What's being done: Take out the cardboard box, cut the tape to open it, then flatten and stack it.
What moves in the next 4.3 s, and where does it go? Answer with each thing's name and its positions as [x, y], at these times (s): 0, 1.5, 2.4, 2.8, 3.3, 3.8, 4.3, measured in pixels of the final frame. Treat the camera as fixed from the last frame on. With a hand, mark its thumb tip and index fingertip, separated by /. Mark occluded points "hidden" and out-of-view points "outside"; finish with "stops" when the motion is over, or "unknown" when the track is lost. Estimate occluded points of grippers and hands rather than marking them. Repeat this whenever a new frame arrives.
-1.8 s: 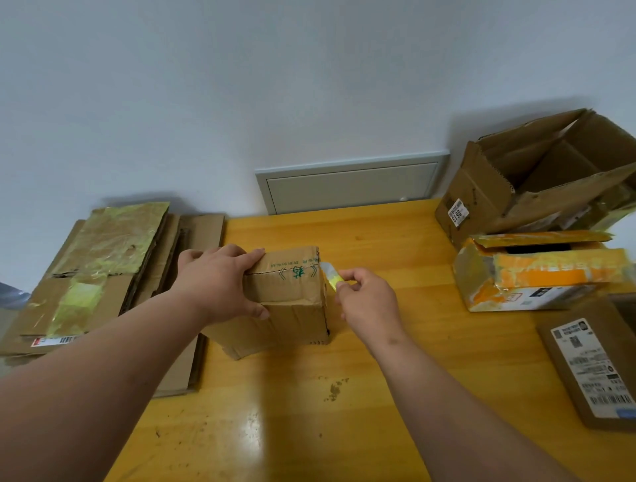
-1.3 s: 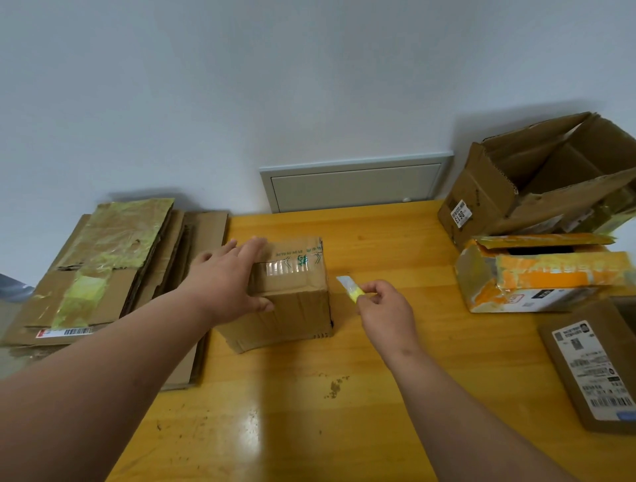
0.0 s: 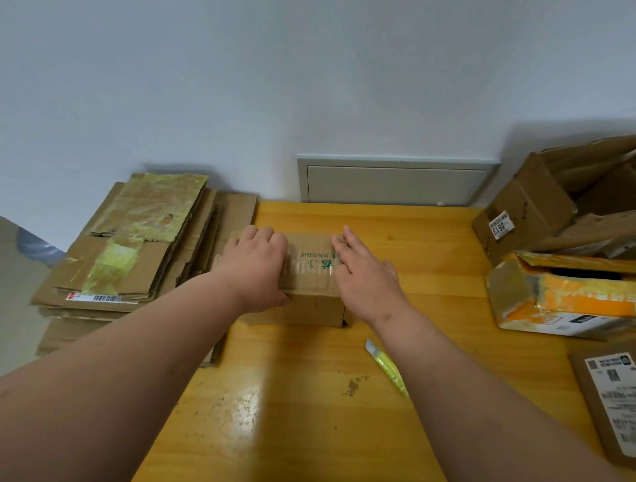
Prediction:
brown cardboard box with green print: [296, 278] [291, 279] [287, 269] [286, 267] [284, 270] [282, 235] [284, 268]
left hand: [292, 299]/[283, 250] [289, 304]/[253, 222] [288, 290]/[242, 215] [272, 278]/[232, 203] [249, 254]/[231, 206] [242, 196]/[256, 185] [253, 242]/[252, 222]
right hand: [339, 259]/[331, 233] [323, 235]/[327, 230] [307, 253]/[340, 216] [334, 249]/[330, 249] [341, 266]/[323, 253] [326, 251]/[319, 214] [297, 276]/[307, 256]

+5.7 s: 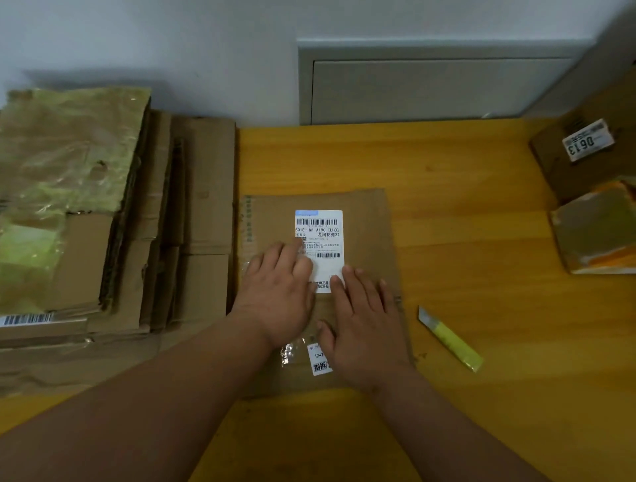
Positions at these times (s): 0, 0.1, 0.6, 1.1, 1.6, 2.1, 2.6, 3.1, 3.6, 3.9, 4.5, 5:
brown cardboard box with green print: [320, 290] [320, 293] [320, 295] [329, 291] [321, 308] [321, 333] [353, 356] [231, 303] outside [22, 193] [97, 209] [15, 200]
left hand: [312, 283]/[302, 268] [316, 268]/[302, 227] [312, 225]/[298, 190] [328, 250]/[308, 210] [317, 362]/[301, 311] [323, 389]/[306, 334] [332, 426]/[290, 346] [142, 394]/[47, 298] outside outside [47, 269]/[12, 197] outside
right hand: [322, 321]/[335, 282] [323, 287]/[332, 252] [325, 231]/[333, 197] [335, 225]/[343, 183] [331, 340]/[334, 291] [365, 385]/[395, 332] [418, 389]/[434, 362] [314, 353]/[337, 314] outside/[36, 195] [6, 225]/[80, 153] [28, 282]/[83, 204] [66, 303]/[94, 236]

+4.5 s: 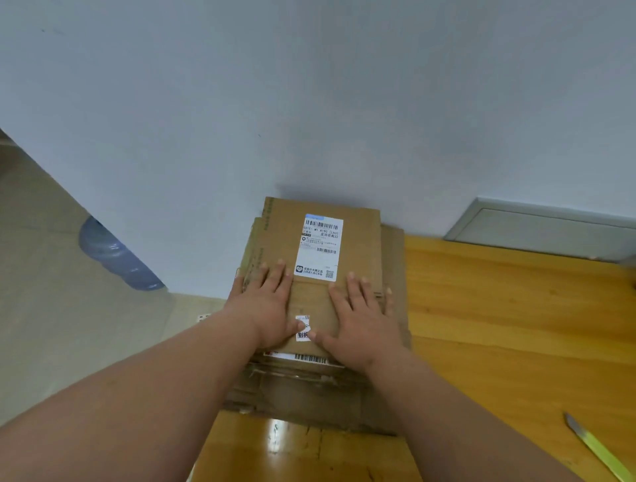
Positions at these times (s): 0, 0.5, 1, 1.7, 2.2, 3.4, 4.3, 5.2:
brown cardboard box with green print: [316, 278] [311, 265] [295, 255] stops
yellow utility knife: [600, 450] [600, 450] [600, 450] [600, 450] [600, 450] [600, 450] [600, 450] [596, 411]
small brown cardboard box with white label: outside outside outside outside outside [614, 408] [509, 383] [475, 351]
left hand: [306, 318]/[288, 264] [351, 310]/[354, 263] [628, 415]/outside outside outside outside [631, 480]/[629, 371] [612, 409]/[571, 322]
right hand: [309, 326]/[333, 277] [385, 349]/[402, 309] outside outside outside outside [611, 361]/[610, 407] [603, 416]/[614, 415]

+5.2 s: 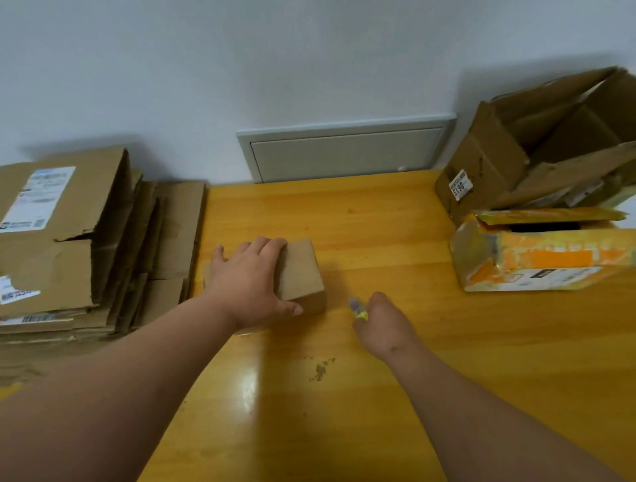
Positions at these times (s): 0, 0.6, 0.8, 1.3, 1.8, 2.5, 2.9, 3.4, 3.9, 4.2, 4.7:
yellow utility knife: [361, 312] [339, 272] [332, 266] [323, 257] [335, 280] [360, 251] [316, 249] [334, 251] [355, 267] [349, 269] [347, 278]
small brown cardboard box with white label: [273, 283] [275, 281] [276, 281] [276, 281] [278, 280] [272, 275] [276, 271] [280, 275] [301, 285] [301, 286] [299, 292]
left hand: [306, 306]/[286, 236] [303, 309]/[284, 239] [303, 308]/[284, 237] [301, 307]/[284, 237] [305, 303]/[284, 233] [264, 323]/[226, 259] [264, 290]/[237, 240] [283, 312]/[304, 243] [325, 320]/[317, 247] [328, 319]/[318, 245] [329, 325]/[317, 250]
right hand: [357, 315]/[367, 312] [340, 260]/[333, 270] [333, 258]/[328, 257] [323, 254]/[319, 252] [340, 280]/[341, 285] [364, 249]/[363, 260] [309, 255]/[312, 258] [327, 238]/[328, 239] [358, 266]/[357, 260] [354, 267]/[355, 262] [351, 283]/[357, 283]

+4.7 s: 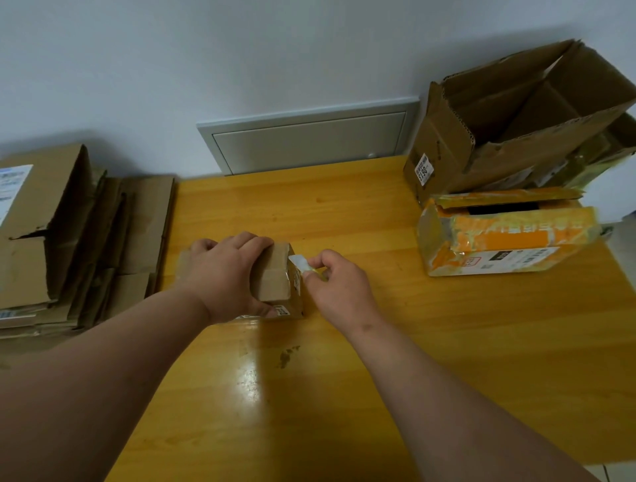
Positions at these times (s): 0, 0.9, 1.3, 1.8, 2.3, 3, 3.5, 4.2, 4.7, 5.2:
yellow utility knife: [304, 266] [317, 276] [295, 245] [200, 269] [186, 276] [188, 279] [202, 276] [229, 269] [259, 260] [276, 258]
small brown cardboard box with white label: [251, 281] [250, 284] [236, 285] [216, 289] [213, 294] [214, 290] [219, 289] [233, 283] [240, 278] [249, 279]
left hand: [280, 314]/[272, 239] [277, 314]/[268, 232] [198, 319]/[183, 243] [199, 310]/[183, 245] [197, 312]/[179, 245] [197, 311]/[179, 245] [198, 312]/[182, 246] [202, 308]/[189, 242] [205, 301]/[195, 237] [259, 301]/[247, 227]
right hand: [304, 271]/[309, 271] [314, 279]/[314, 275] [296, 252]/[284, 236] [199, 261]/[178, 261] [185, 267]/[159, 268] [191, 274]/[174, 266] [214, 265]/[201, 270] [245, 256]/[228, 261] [282, 248]/[261, 258] [288, 252]/[277, 251]

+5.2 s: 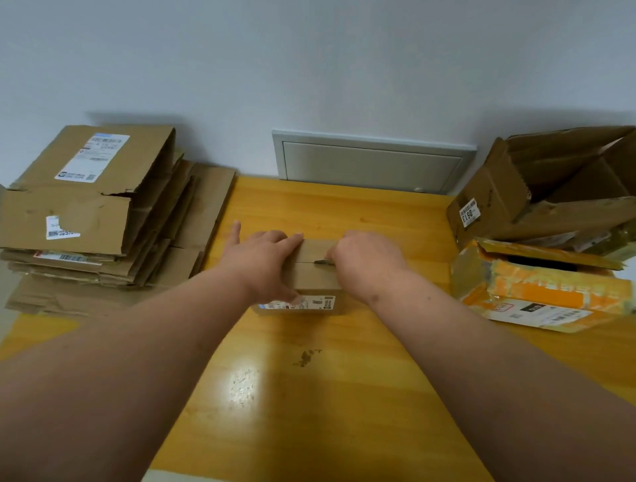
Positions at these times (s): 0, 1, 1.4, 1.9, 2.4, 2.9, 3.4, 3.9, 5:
yellow utility knife: [325, 262] [387, 296] [367, 331] hidden hidden hidden [372, 337] [372, 337] hidden
small brown cardboard box with white label: [296, 275] [303, 274] [300, 273] [297, 274] [291, 275] [289, 278] [297, 274] [294, 267] [273, 258]
left hand: [302, 297]/[304, 229] [302, 292]/[304, 230] [303, 295]/[302, 230] [289, 254]/[302, 231] [297, 247]/[301, 231] [274, 243]/[263, 253] [284, 231]/[276, 240] [272, 220]/[263, 219] [232, 244]/[238, 212]
right hand: [340, 258]/[328, 256] [394, 298]/[392, 284] [381, 318]/[379, 312] [323, 275]/[331, 257] [324, 290]/[333, 275] [338, 293]/[341, 291] [313, 275]/[347, 258] [348, 254]/[334, 247] [323, 262]/[318, 237]

